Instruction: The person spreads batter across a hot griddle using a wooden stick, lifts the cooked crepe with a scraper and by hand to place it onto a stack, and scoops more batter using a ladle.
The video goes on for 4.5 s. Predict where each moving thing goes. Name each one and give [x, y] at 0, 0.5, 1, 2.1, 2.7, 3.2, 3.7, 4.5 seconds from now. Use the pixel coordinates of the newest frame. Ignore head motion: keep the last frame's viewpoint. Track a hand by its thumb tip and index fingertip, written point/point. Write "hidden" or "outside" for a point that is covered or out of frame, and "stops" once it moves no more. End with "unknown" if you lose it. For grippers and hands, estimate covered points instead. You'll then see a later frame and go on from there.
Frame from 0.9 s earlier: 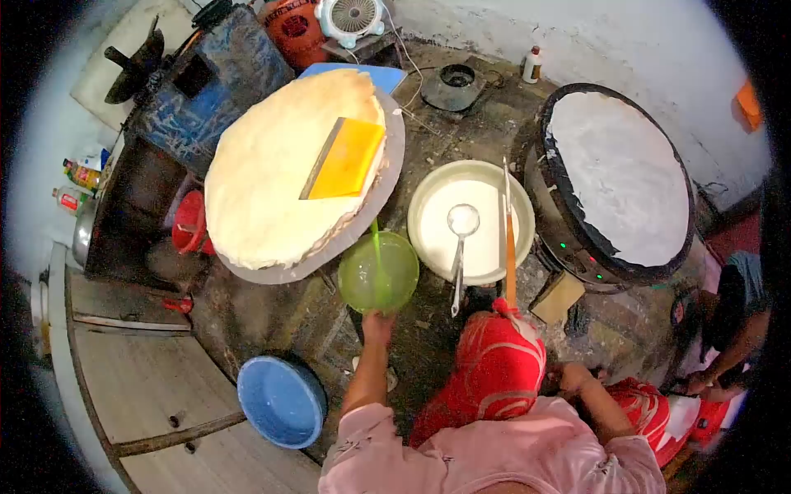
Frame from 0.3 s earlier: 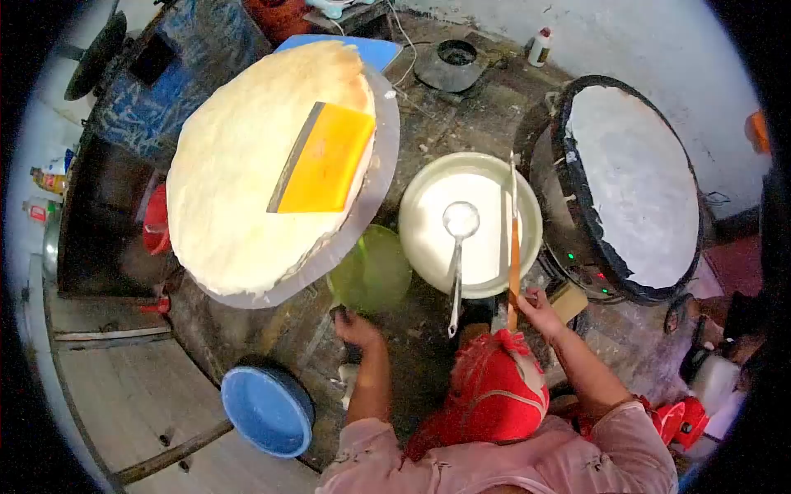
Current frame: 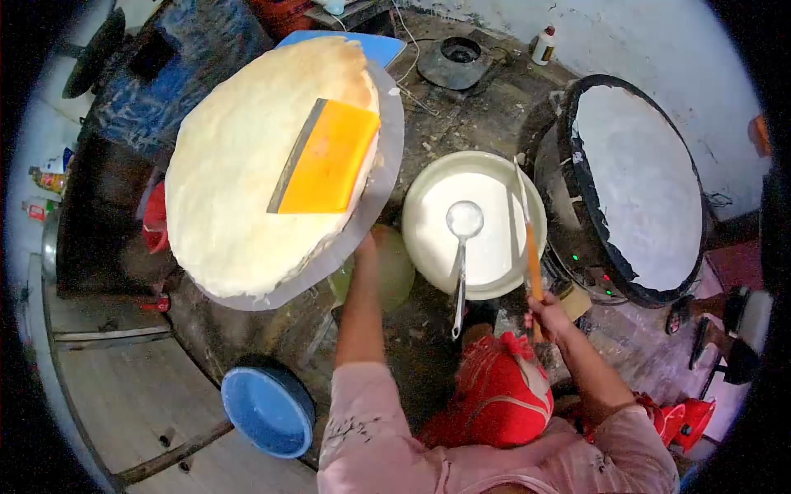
long wooden stick: [530, 251] [501, 269] [442, 283] [432, 277] [444, 277] [504, 278] [507, 280] [519, 299]
green long-handled brush: [370, 271] [371, 284] [372, 298] [366, 291] [369, 293] [383, 300] stops
left hand: [365, 225]/[358, 221] [384, 283]/[378, 269] [382, 329]/[378, 329] [374, 325]/[372, 322] [369, 333]/[364, 329] [342, 306]/[335, 291] [261, 261]/[271, 253] [256, 270]/[258, 271]
right hand: [529, 300]/[531, 297] [556, 324]/[558, 304] [479, 297]/[470, 286] [465, 292]/[445, 281] [476, 293]/[455, 281] [552, 336]/[547, 321] [560, 344]/[555, 327] [567, 360]/[561, 345]

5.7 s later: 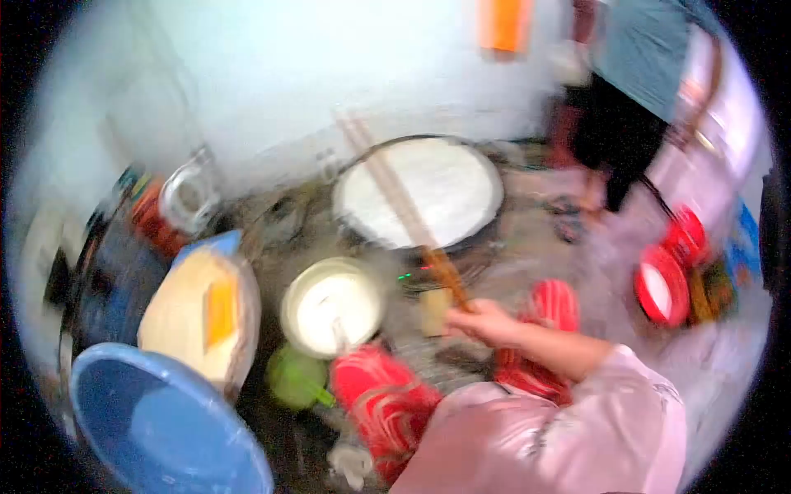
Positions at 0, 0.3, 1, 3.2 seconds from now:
long wooden stick: [480, 224] [539, 166] hidden [230, 283]
blue plastic basin: [440, 379] [549, 221] [621, 326] hidden

